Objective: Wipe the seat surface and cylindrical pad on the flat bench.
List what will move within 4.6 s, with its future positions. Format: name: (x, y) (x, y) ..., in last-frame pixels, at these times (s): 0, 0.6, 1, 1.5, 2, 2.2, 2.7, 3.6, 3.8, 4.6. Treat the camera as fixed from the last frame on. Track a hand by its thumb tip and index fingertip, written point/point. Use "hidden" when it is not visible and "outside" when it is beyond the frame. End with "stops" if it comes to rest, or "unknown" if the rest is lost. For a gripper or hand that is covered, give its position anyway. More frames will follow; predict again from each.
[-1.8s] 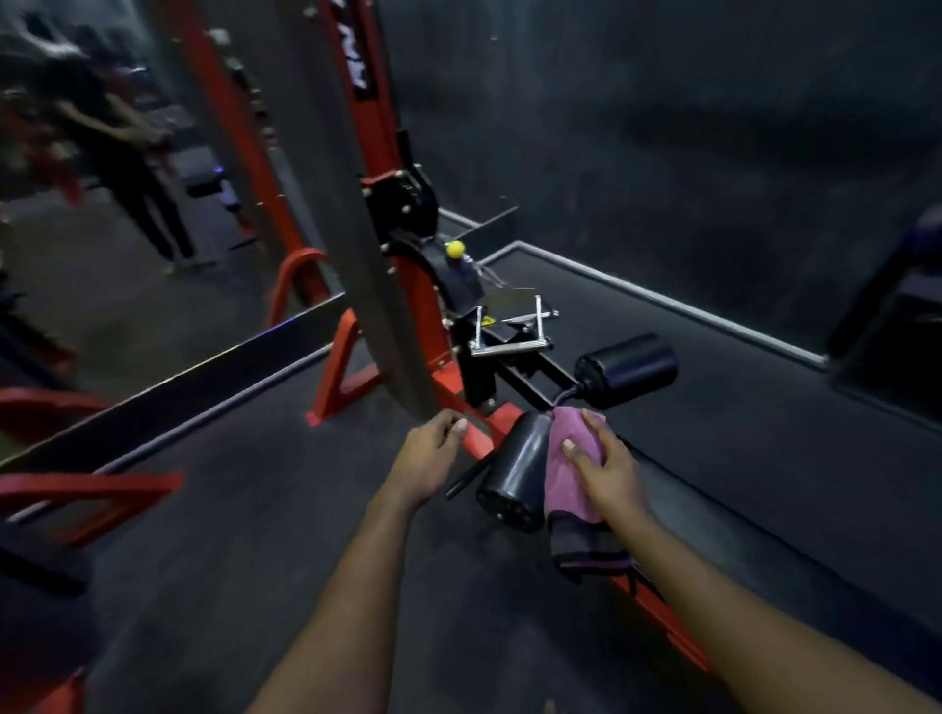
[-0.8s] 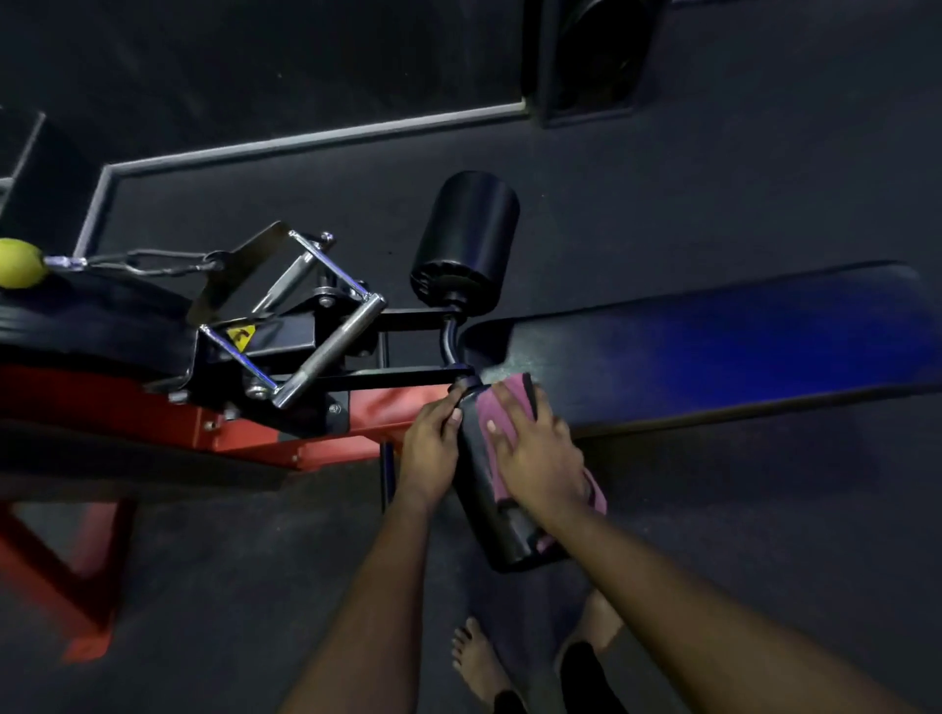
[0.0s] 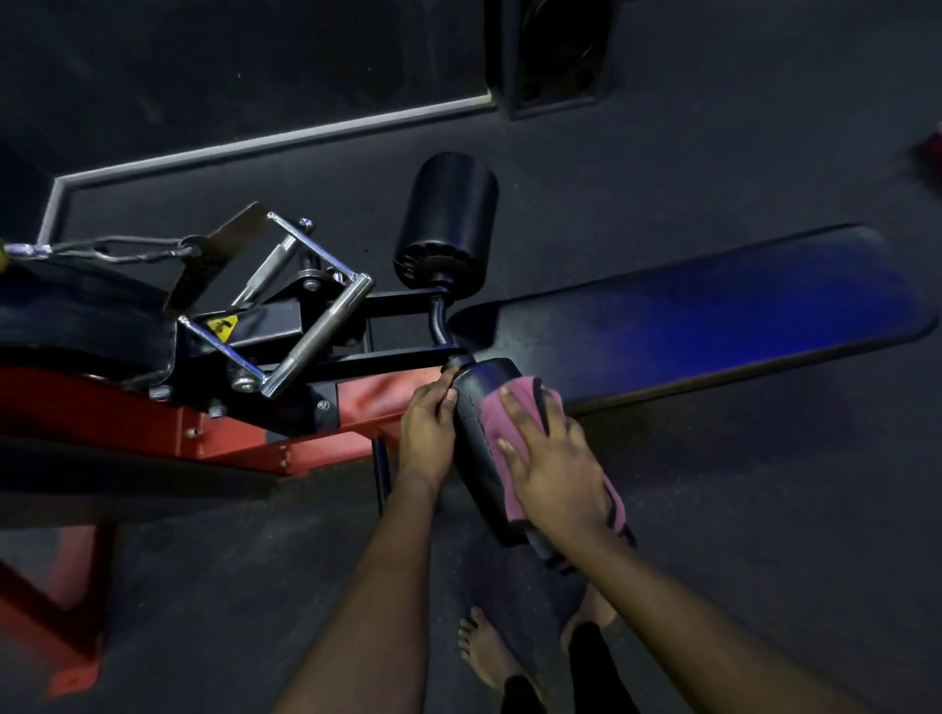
pink and gray cleaning cloth: (548, 468) (559, 468) (558, 466) (570, 469) (550, 450) (548, 416) (563, 442) (527, 390) (558, 440) (533, 404)
left hand: (449, 392)/(454, 365) (449, 391)/(454, 369) (449, 392)/(454, 367) (447, 391)/(453, 367) (447, 395)/(452, 372) (446, 396)/(451, 372) (485, 373)/(475, 362) (465, 381)/(464, 363) stops
right hand: (500, 438)/(508, 389) (518, 430)/(531, 381) (514, 433)/(527, 382) (551, 418)/(559, 389) (513, 428)/(515, 378) (518, 366)/(514, 352) (547, 399)/(557, 358) (499, 342)/(503, 319) (521, 402)/(535, 357) (510, 352)/(515, 334)

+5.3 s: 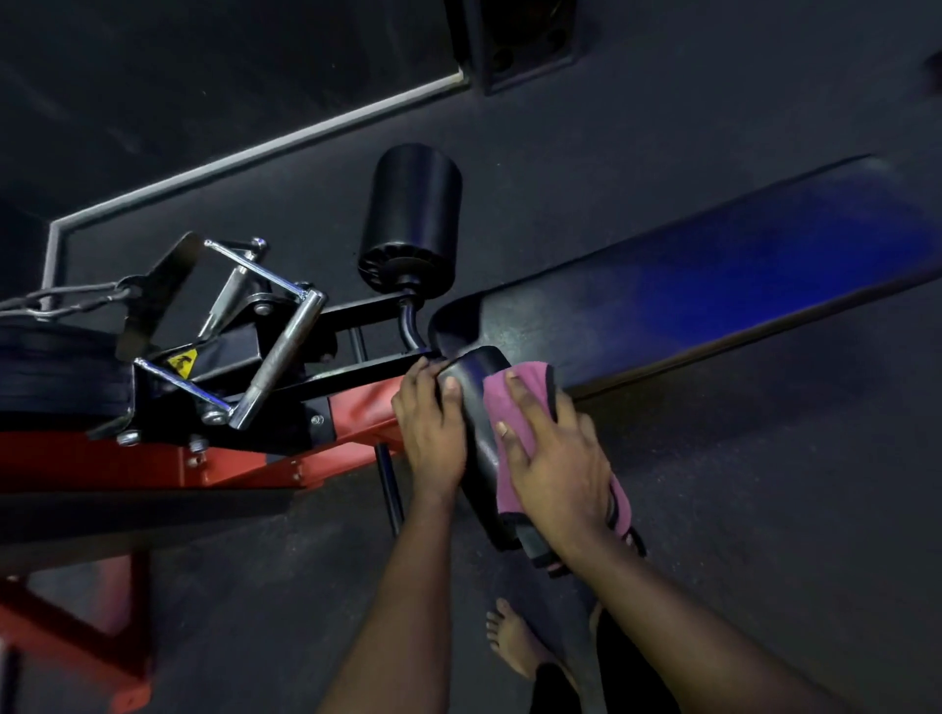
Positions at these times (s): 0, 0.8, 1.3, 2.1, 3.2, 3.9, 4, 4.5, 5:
pink and gray cleaning cloth: (549, 462) (507, 396) (526, 418) (554, 485) (514, 419) (491, 422) (488, 403) (500, 416) (528, 444)
left hand: (446, 379)/(443, 368) (434, 388)/(435, 371) (432, 388)/(434, 369) (430, 391)/(431, 371) (420, 398)/(422, 387) (410, 394)/(427, 391) (409, 394)/(425, 392) (403, 400)/(416, 400) (403, 400)/(417, 405)
right hand: (504, 423)/(520, 371) (454, 360)/(456, 321) (474, 375)/(485, 334) (515, 444)/(535, 400) (474, 393)/(475, 343) (442, 399)/(445, 346) (439, 375)/(443, 333) (450, 377)/(468, 334) (492, 394)/(509, 360)

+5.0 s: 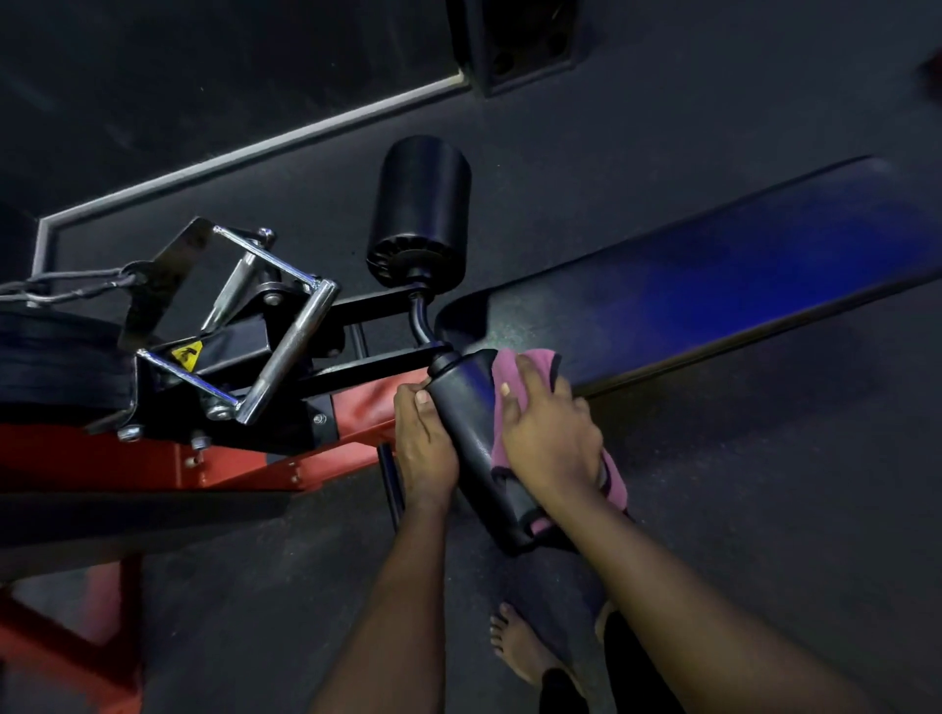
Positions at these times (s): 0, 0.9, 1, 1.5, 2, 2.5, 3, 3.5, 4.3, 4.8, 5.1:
pink and gray cleaning cloth: (548, 439) (550, 500) (563, 481) (562, 487) (516, 394) (528, 397) (549, 427) (559, 462) (519, 411) (506, 425) (513, 448)
left hand: (418, 394)/(432, 400) (415, 400)/(421, 396) (414, 400)/(422, 398) (400, 401)/(405, 386) (427, 394)/(431, 385) (417, 398)/(431, 396) (409, 407)/(422, 402) (435, 386)/(441, 393) (432, 382)/(435, 386) (411, 399)/(416, 411) (411, 400)/(415, 416)
right hand: (511, 387)/(527, 352) (500, 479)/(521, 421) (528, 439)/(549, 395) (516, 453)/(538, 400) (477, 352)/(481, 318) (489, 346)/(498, 340) (516, 374)/(519, 359) (518, 406)/(535, 367) (490, 379)/(495, 337) (449, 397)/(459, 343) (458, 439)/(461, 380)

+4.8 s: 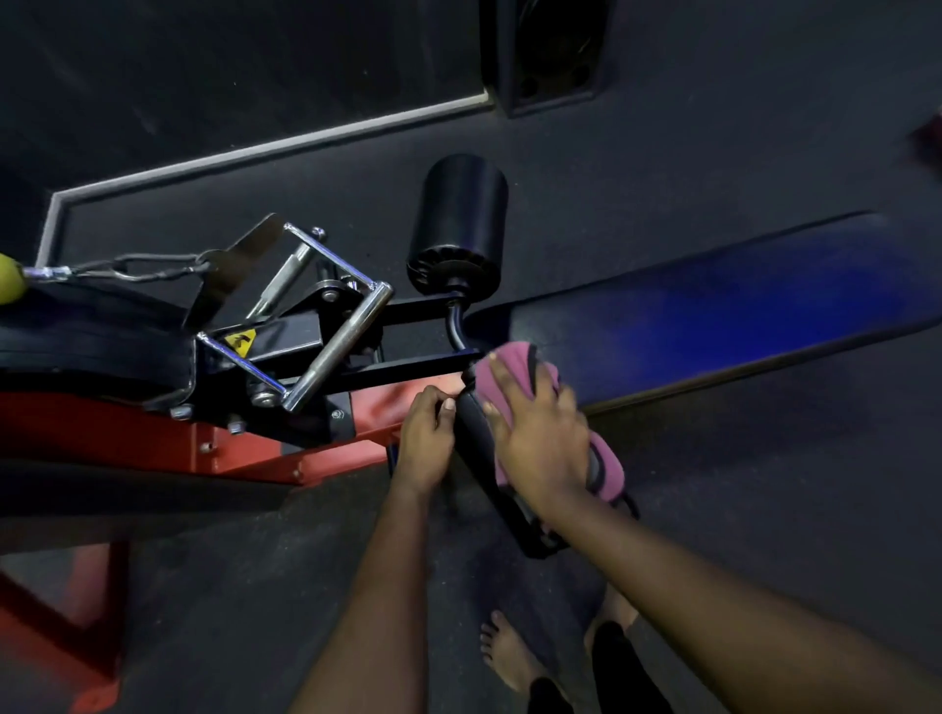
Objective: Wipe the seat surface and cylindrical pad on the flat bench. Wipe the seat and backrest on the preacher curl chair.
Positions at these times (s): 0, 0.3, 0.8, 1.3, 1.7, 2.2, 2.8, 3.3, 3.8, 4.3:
pink and gray cleaning cloth: (542, 431) (547, 453) (537, 437) (615, 367) outside outside outside outside outside outside
left hand: (448, 401)/(451, 413) (448, 402)/(451, 417) (450, 409)/(456, 421) (489, 287)/(512, 297) (752, 175)/(780, 164) unknown
right hand: (489, 402)/(502, 352) (495, 442)/(502, 387) (489, 391)/(505, 347) (577, 327)/(657, 230) outside unknown

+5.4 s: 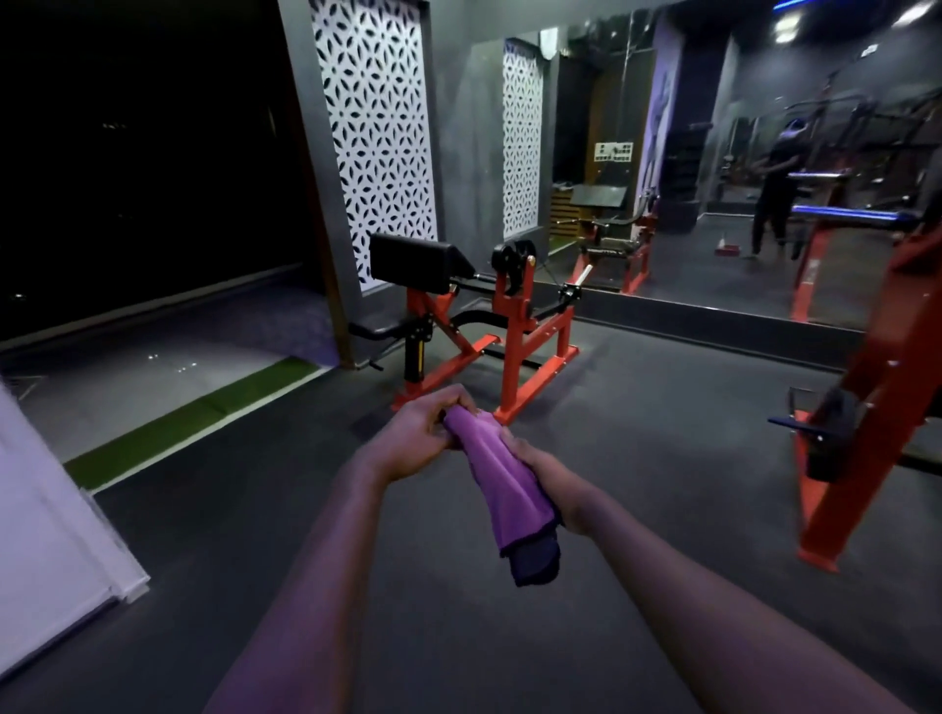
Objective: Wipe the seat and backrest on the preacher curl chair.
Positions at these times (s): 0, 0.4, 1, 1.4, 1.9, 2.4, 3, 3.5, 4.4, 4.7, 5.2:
pink and gray cleaning cloth: (508, 490) (462, 353) (418, 296) (392, 286) (373, 307) (369, 319) (365, 321) (362, 321) (363, 322) (371, 324) (370, 320)
left hand: (455, 440)/(471, 422) (423, 327)/(441, 308) (375, 284)/(380, 280) (354, 278)/(357, 279) (346, 301)/(349, 303) (342, 321)/(347, 320) (341, 325)/(345, 325) (340, 326)/(344, 325) (342, 323)/(345, 324) stops
right hand: (500, 434)/(485, 455) (455, 326)/(465, 333) (414, 281)/(423, 284) (389, 276)/(398, 278) (371, 301)/(376, 303) (356, 320)/(356, 317) (350, 319)/(350, 316) (347, 318)/(349, 318) (350, 320)/(350, 317) (360, 325)/(359, 319) (358, 319)/(358, 315)

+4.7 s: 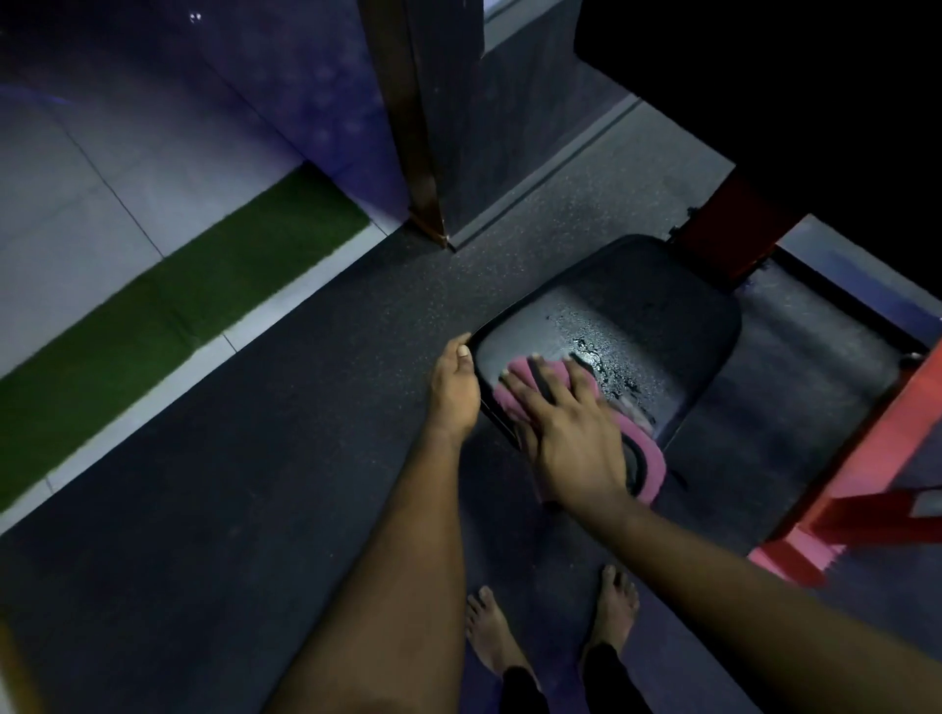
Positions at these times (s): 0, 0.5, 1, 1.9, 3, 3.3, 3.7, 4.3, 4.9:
pink and gray cleaning cloth: (577, 433) (564, 376) (560, 328) (580, 331) (624, 424) (655, 416) (670, 394) (661, 390) (685, 371)
left hand: (463, 347)/(470, 334) (463, 343)/(474, 344) (465, 320)/(469, 323) (465, 328)/(476, 337) (469, 325)/(486, 347) (469, 327)/(482, 346) (476, 318)/(476, 336) (478, 320)/(485, 338) (475, 318)/(485, 337)
right hand: (520, 415)/(515, 370) (508, 353)/(505, 314) (502, 299)/(504, 280) (532, 309)/(526, 283) (594, 388)/(607, 353) (643, 380)/(667, 348) (672, 359)/(708, 336) (633, 357)/(661, 329) (671, 343)/(694, 312)

